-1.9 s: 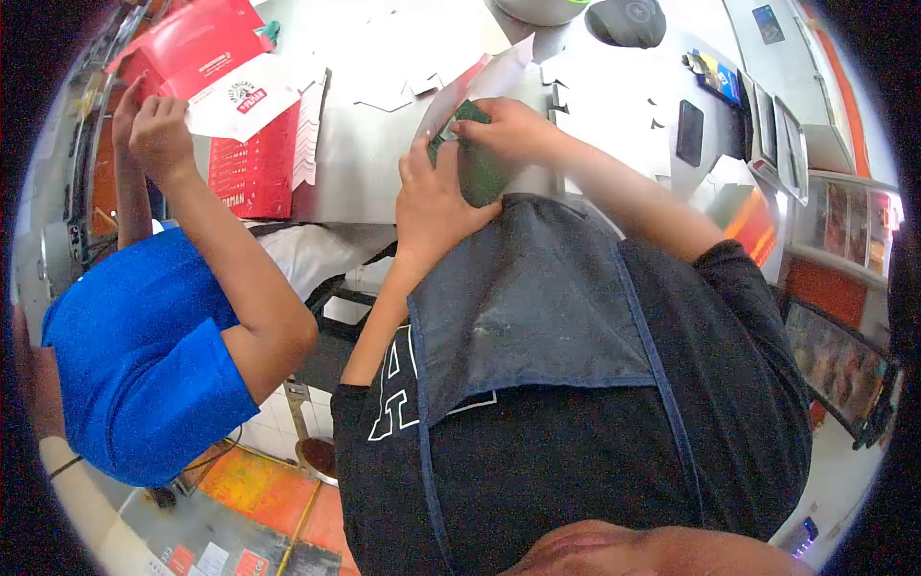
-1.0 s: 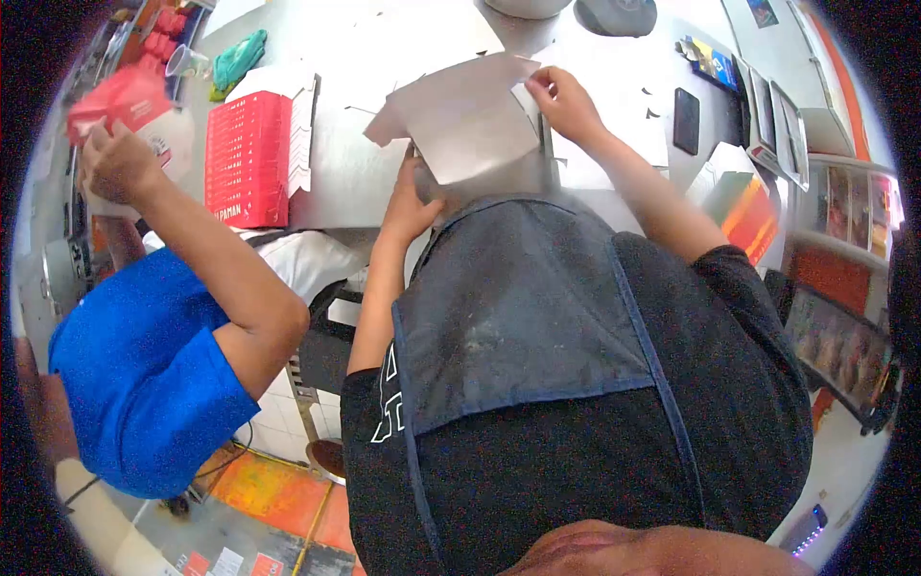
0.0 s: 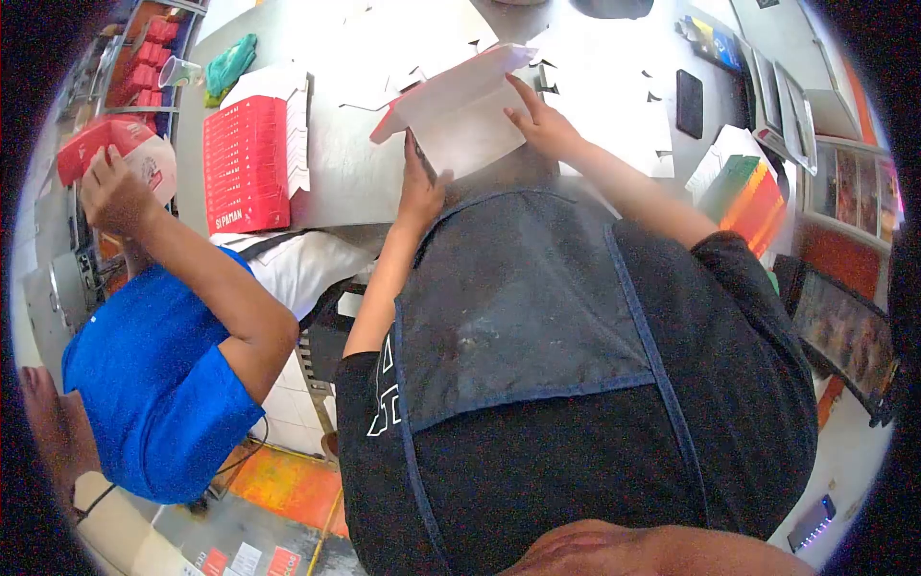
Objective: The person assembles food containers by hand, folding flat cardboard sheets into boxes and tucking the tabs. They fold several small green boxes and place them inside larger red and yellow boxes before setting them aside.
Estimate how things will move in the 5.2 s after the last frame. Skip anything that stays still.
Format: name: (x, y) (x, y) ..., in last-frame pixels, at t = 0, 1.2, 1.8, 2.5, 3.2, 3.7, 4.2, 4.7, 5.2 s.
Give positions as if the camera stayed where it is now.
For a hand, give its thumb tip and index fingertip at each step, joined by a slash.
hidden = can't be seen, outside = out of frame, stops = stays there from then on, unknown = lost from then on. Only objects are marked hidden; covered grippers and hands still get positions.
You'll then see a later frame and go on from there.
stack of nested red, yellow and green food boxes: (460, 122) (505, 174) (498, 188) (493, 189) (490, 193) (491, 192) (498, 191) stops
left hand: (457, 165)/(410, 127) (456, 220)/(418, 163) (419, 238)/(407, 160) (399, 254)/(386, 178) (419, 258)/(392, 194) (441, 253)/(411, 223) (446, 232)/(422, 203) (477, 226)/(397, 182) (479, 225)/(412, 156)
right hand: (506, 108)/(509, 74) (623, 216)/(594, 91) (598, 232)/(580, 115) (589, 204)/(566, 103) (580, 202)/(567, 118) (581, 203)/(563, 110) (590, 171)/(543, 105) (503, 193)/(492, 179) (506, 187)/(489, 171)

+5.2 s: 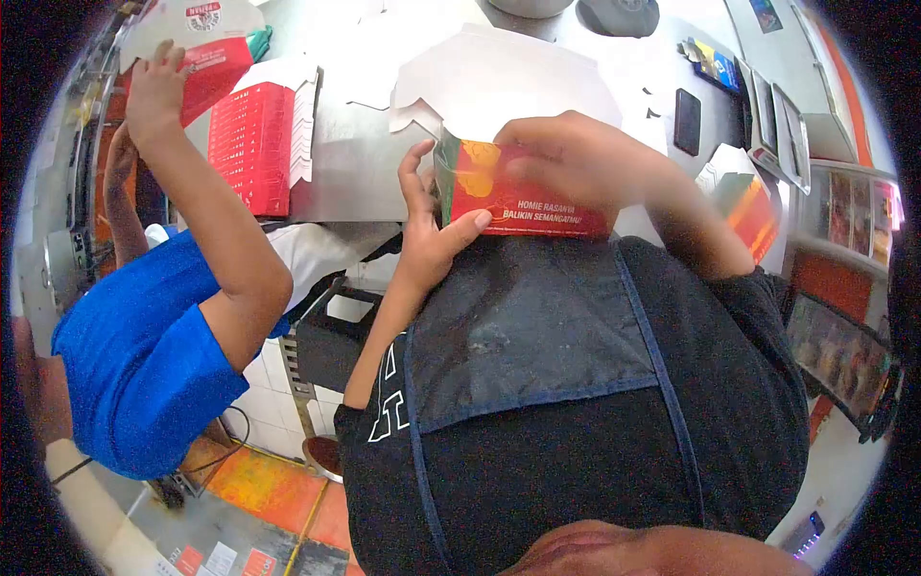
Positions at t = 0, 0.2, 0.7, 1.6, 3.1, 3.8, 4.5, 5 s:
stack of nested red, yellow and green food boxes: (511, 173) (509, 172) (503, 171) (484, 172) (489, 173) (439, 163) (458, 183) (465, 190)
left hand: (486, 209)/(424, 143) (489, 212)/(421, 140) (484, 214)/(408, 138) (500, 230)/(411, 146) (507, 231)/(409, 138) (475, 222)/(390, 143) (477, 256)/(419, 156) (481, 260)/(441, 161)
right hand: (516, 171)/(499, 156) (518, 173)/(503, 157) (511, 162)/(496, 146) (509, 168)/(497, 159) (501, 191)/(510, 165) (483, 193)/(491, 172) (480, 193)/(464, 177) (502, 200)/(481, 189)

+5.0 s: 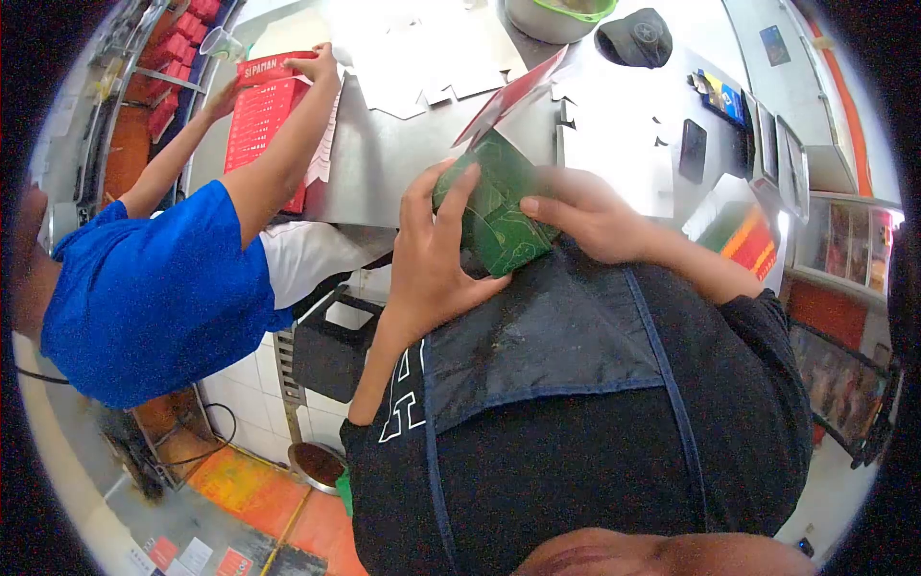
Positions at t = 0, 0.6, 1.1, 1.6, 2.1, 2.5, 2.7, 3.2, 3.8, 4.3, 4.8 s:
stack of nested red, yellow and green food boxes: (492, 194) (500, 194) (498, 201) (532, 191) (623, 187) (659, 201) (675, 198) (647, 175) (632, 187) (627, 193) (653, 194)
left hand: (499, 264)/(476, 164) (499, 267)/(461, 166) (498, 271)/(456, 170) (484, 229)/(428, 145) (616, 243)/(545, 126) (647, 254)/(666, 167) (651, 239)/(638, 140) (621, 205)/(606, 173) (618, 225)/(601, 193) (609, 235)/(575, 193) (639, 247)/(602, 198)
right hand: (527, 206)/(506, 196) (532, 209)/(523, 195) (531, 215)/(524, 199) (588, 173)/(571, 154) (703, 178)/(674, 179) (686, 203)/(665, 156) (711, 210)/(677, 181) (710, 228)/(673, 211) (684, 256)/(666, 237) (688, 264)/(663, 244) (697, 135)/(673, 127)

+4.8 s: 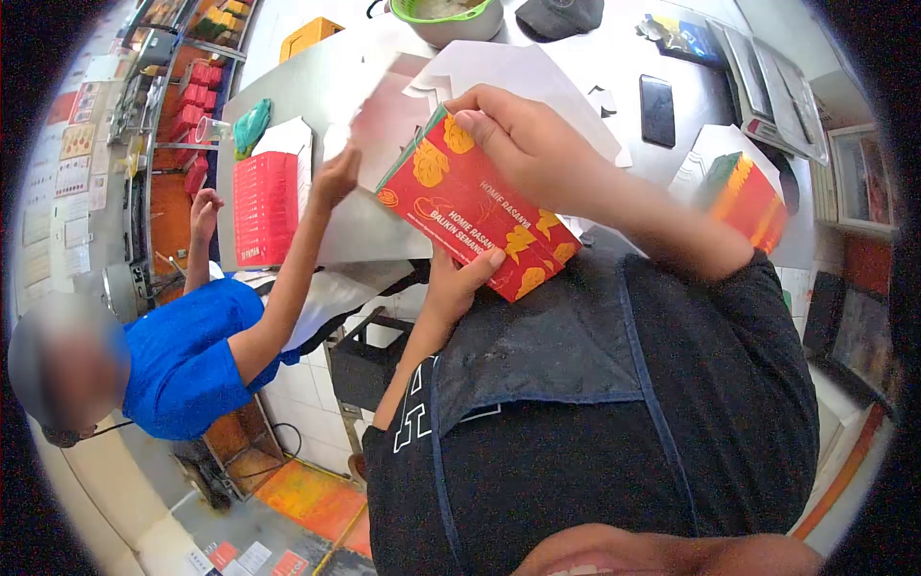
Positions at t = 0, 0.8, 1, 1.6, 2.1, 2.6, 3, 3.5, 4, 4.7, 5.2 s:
stack of nested red, yellow and green food boxes: (482, 194) (438, 183) (448, 193) (455, 195) (451, 197) (461, 191) (453, 206) (460, 210) (406, 200) (416, 200) (404, 192)
single red, yellow and green food box: hidden hidden hidden hidden hidden (498, 145) (490, 133) (480, 142) (546, 99) (521, 122) (567, 107)
left hand: (499, 252)/(472, 207) (482, 254)/(368, 178) (480, 260)/(432, 159) (474, 253)/(441, 157) (464, 252)/(405, 155) (475, 232)/(381, 144) (470, 246)/(384, 157) (482, 254)/(415, 161) (446, 239)/(335, 191) (408, 235)/(335, 210) (371, 221)/(323, 194)
right hand: (463, 116)/(457, 118) (456, 164)/(455, 157) (468, 172)/(456, 167) (468, 165)/(464, 168) (465, 199)/(463, 200) (482, 180)/(480, 184) (492, 174)/(490, 171) (485, 209)/(481, 177) (559, 88)/(558, 91) (512, 132)/(520, 115) (464, 233)/(460, 226)

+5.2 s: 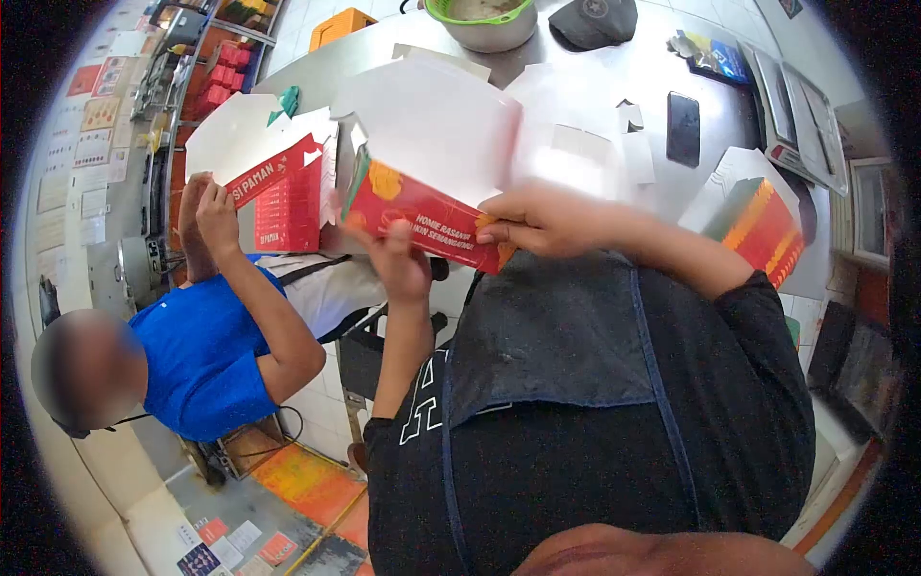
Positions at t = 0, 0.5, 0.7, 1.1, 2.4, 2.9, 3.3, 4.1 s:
stack of nested red, yellow and green food boxes: (429, 194) (434, 209) (447, 212) (455, 205) (463, 194) (495, 218) (491, 215) (476, 204)
left hand: (394, 221)/(348, 189) (389, 230)/(388, 194) (407, 234)/(422, 207) (461, 255)/(474, 227) (523, 262)/(356, 183) (518, 271)/(481, 191) (510, 272)/(474, 194) (427, 238)/(385, 172)
right hand: (485, 241)/(481, 232) (501, 264)/(492, 249) (521, 263)/(502, 257) (526, 268)/(516, 259) (486, 167)/(480, 186) (494, 170)/(490, 188) (498, 169)/(505, 176) (515, 204)/(516, 213)

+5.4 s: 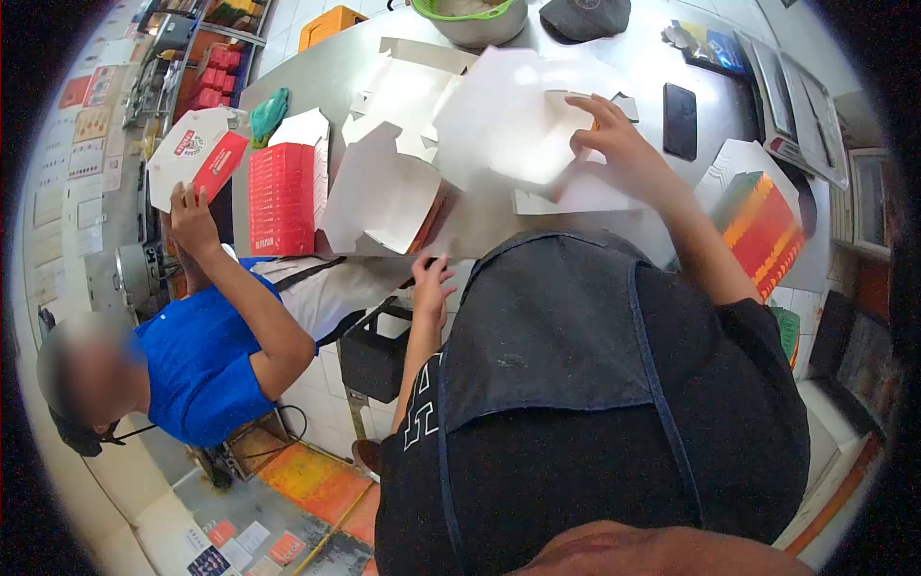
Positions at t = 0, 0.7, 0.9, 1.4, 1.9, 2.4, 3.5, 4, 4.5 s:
stack of nested red, yellow and green food boxes: (396, 199) (396, 199) (396, 199) (396, 199) (396, 199) (320, 236) (310, 219) (314, 228) (328, 235)
single red, yellow and green food box: (535, 132) (487, 182) (457, 181) (448, 191) (404, 191) (416, 225) (373, 161) (374, 176) (372, 189)
left hand: (442, 254)/(429, 253) (433, 203)/(440, 185) (409, 231)/(410, 187) (394, 228)/(397, 209) (415, 262)/(372, 258) (423, 237)/(376, 227) (406, 227)/(378, 175) (412, 238)/(384, 188) (419, 240)/(397, 197)
right hand: (585, 164)/(586, 149) (561, 123)/(553, 107) (539, 131)/(524, 128) (522, 138)/(510, 138) (459, 121)/(460, 135) (457, 158)/(457, 171) (408, 152)/(422, 141) (408, 179)/(424, 163) (406, 200)/(417, 190)

